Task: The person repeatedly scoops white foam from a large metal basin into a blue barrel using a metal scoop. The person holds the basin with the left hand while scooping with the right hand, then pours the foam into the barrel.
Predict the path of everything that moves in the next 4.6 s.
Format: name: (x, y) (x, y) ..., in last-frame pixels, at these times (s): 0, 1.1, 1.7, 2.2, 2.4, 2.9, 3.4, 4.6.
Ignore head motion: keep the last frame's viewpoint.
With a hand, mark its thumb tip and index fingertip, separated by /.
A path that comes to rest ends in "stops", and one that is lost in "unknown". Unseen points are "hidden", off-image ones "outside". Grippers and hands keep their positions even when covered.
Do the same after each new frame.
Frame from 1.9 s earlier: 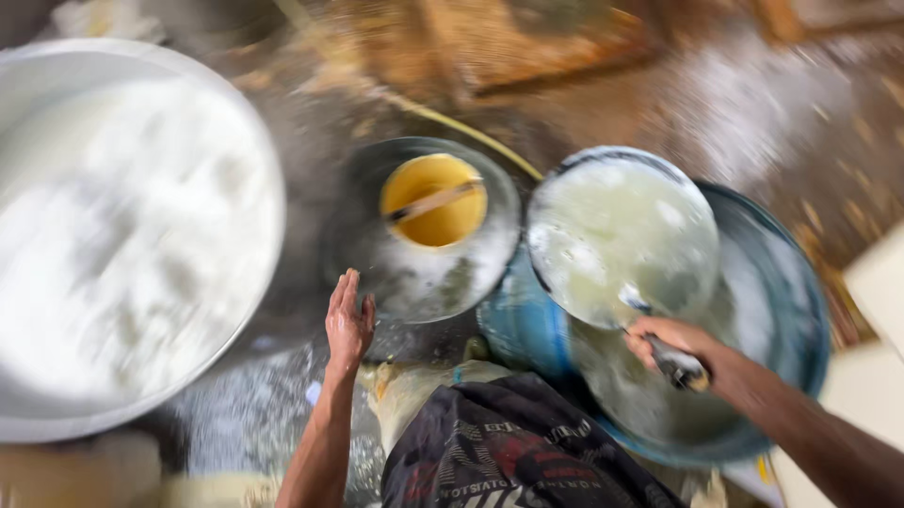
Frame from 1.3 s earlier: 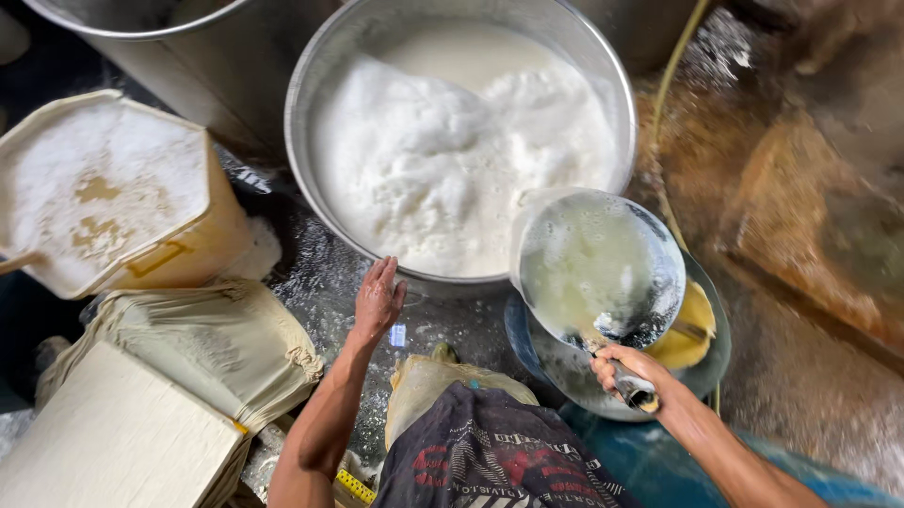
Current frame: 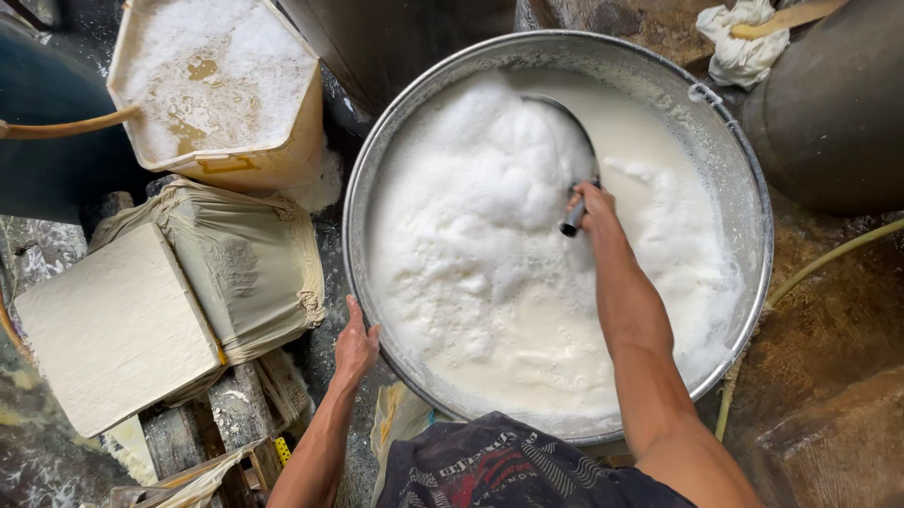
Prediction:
wide shallow metal scoop with handle: (562, 148) (570, 225) (645, 296) (563, 177) (510, 148) (473, 185) (565, 245) (552, 145)
left hand: (376, 327)/(344, 295) (385, 309)/(351, 273) (392, 311)/(354, 275) (380, 319)/(346, 286) (375, 324)/(342, 294) (377, 322)/(344, 289) (391, 307)/(355, 270) (381, 319)/(347, 287)
right hand: (571, 177)/(578, 175) (577, 255)/(620, 220) (637, 345)/(638, 345) (561, 221)/(559, 221) (527, 184)/(531, 180) (489, 207)/(513, 171) (581, 275)/(616, 251) (556, 190)/(554, 194)

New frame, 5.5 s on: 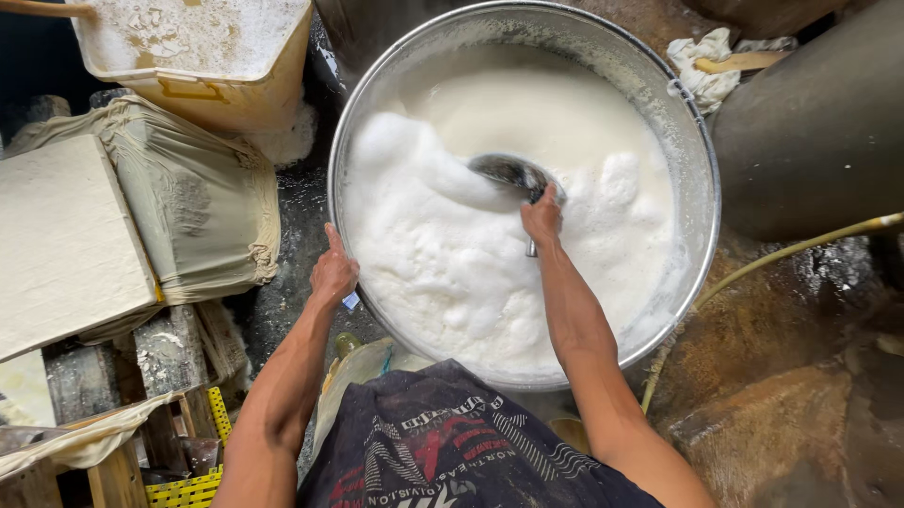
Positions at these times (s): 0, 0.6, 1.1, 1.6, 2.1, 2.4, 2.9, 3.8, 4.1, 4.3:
wide shallow metal scoop with handle: (516, 178) (599, 270) (574, 202) (520, 92) (484, 142) (527, 192) (596, 274) (507, 102) (468, 131) (480, 155)
right hand: (523, 200)/(557, 175) (593, 317)/(607, 311) (555, 241)/(551, 248) (523, 131)/(560, 121) (496, 171)/(523, 130) (533, 215)/(568, 176) (592, 319)/(622, 302) (520, 147)/(539, 128) (490, 153)/(506, 117) (497, 173)/(508, 135)

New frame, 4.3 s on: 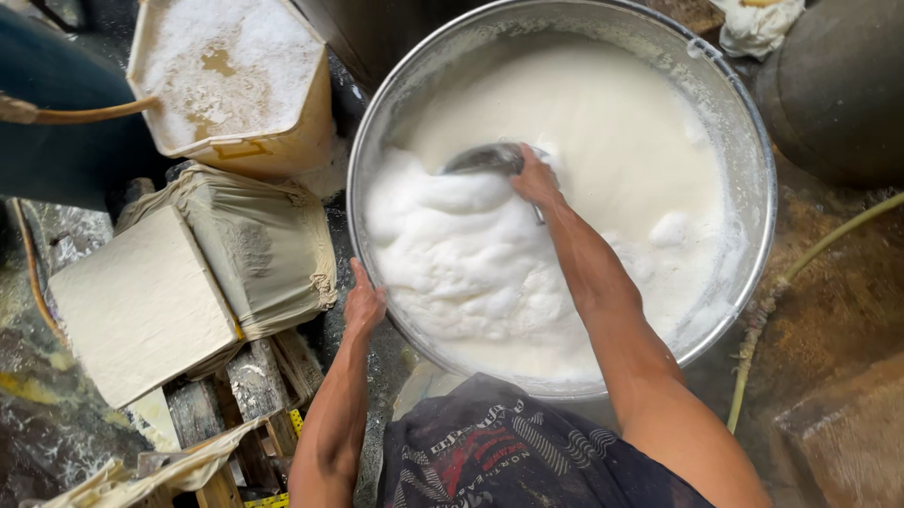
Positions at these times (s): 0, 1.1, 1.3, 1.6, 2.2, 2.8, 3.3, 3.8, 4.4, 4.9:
wide shallow metal scoop with handle: (493, 161) (564, 326) (533, 341) (651, 465) outside outside outside outside (613, 437) (729, 432)
left hand: (383, 286)/(347, 255) (404, 267)/(367, 232) (378, 232)/(403, 240) (429, 275)/(434, 270) outside outside outside (534, 444)/(553, 424) (485, 342)/(492, 316) (555, 384)/(556, 380)
right hand: (513, 176)/(519, 134) (572, 355)/(604, 316) (537, 400)/(586, 366) outside outside outside outside outside (561, 500)/outside outside

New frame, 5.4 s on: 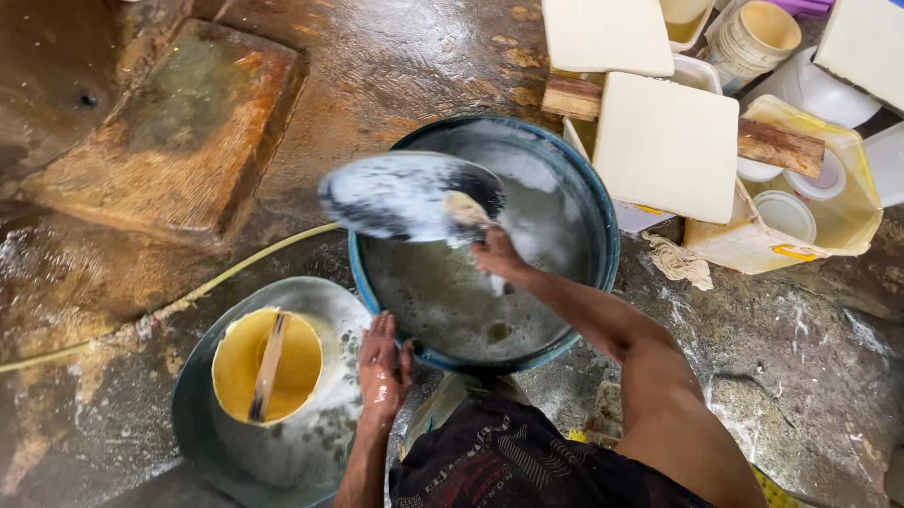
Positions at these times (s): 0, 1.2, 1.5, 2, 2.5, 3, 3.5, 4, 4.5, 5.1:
wide shallow metal scoop with handle: (412, 198) (433, 221) (353, 281) outside outside (430, 171) (483, 227) (447, 222) (361, 267) outside
left hand: (404, 343)/(389, 315) (338, 432)/(298, 427) outside outside outside (396, 358)/(369, 337) (407, 355)/(379, 337) (376, 389)/(336, 382) outside outside
right hand: (466, 243)/(471, 238) (497, 264)/(513, 263) (432, 301)/(444, 307) (288, 477)/(297, 473) (200, 473)/(189, 455) (468, 230)/(474, 222) (489, 280)/(494, 283) (491, 271)/(501, 276) (437, 289)/(446, 295) (267, 480)/(279, 471)

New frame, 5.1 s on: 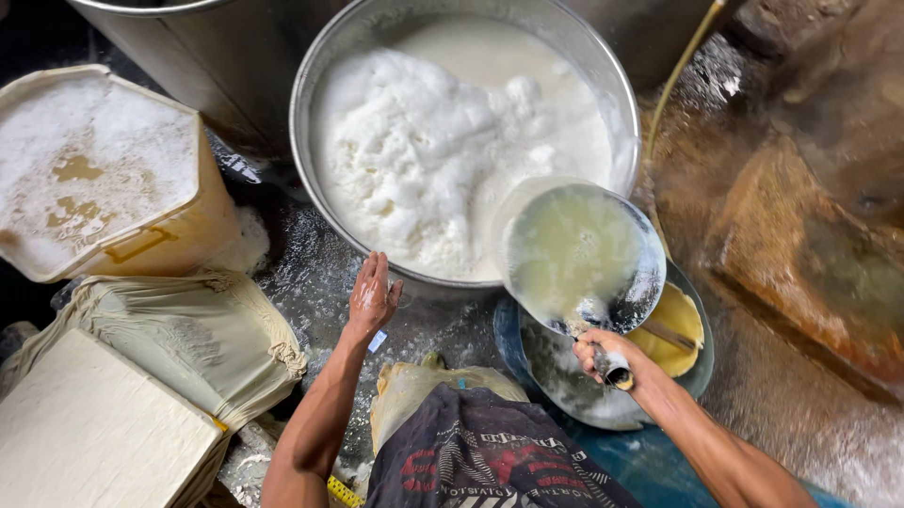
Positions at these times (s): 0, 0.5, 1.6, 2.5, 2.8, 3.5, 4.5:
wide shallow metal scoop with handle: (583, 264) (617, 124) (379, 92) (555, 134) (557, 145) (409, 67) (474, 131)
left hand: (401, 280)/(381, 248) (379, 256)/(335, 246) (367, 283)/(328, 275) (373, 255)/(325, 242) (374, 260)/(325, 247) (366, 279)/(320, 272) (374, 257)/(325, 249)
right hand: (582, 337)/(584, 347) (633, 202)/(638, 196) (405, 110)/(419, 80) (575, 165)/(591, 146) (570, 187)/(575, 185) (435, 96)/(440, 82) (491, 150)/(497, 103)

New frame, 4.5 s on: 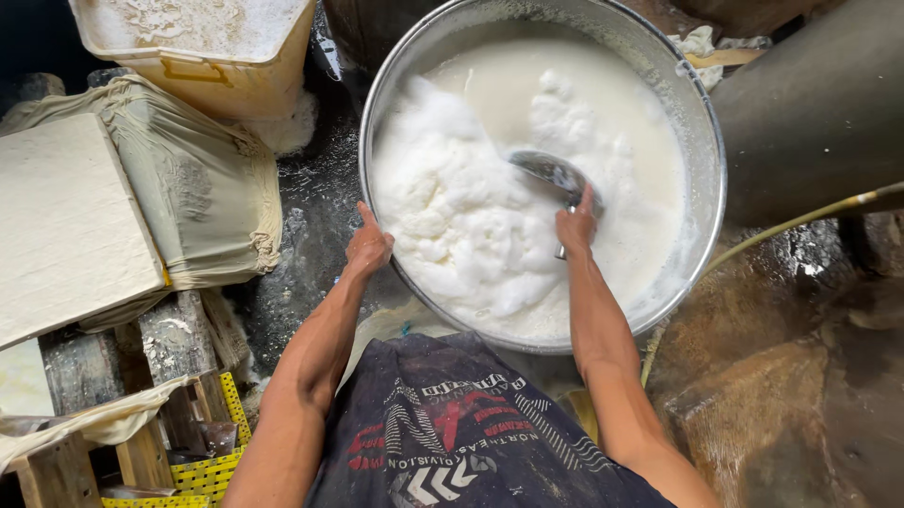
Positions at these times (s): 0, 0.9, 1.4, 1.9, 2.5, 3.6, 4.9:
wide shallow metal scoop with handle: (557, 178) (590, 199) (534, 76) (511, 125) (594, 215) (528, 99) (570, 234)
left hand: (391, 232)/(352, 195) (384, 240)/(349, 205) (369, 248)/(333, 215) (374, 247)/(335, 210) (391, 236)/(352, 196) (377, 248)/(338, 209) (397, 229)/(356, 190)
right hand: (560, 204)/(595, 167) (571, 240)/(570, 247) (541, 119)/(567, 107) (525, 153)/(545, 114) (603, 250)/(636, 224) (532, 145)/(539, 138) (577, 270)/(611, 248)

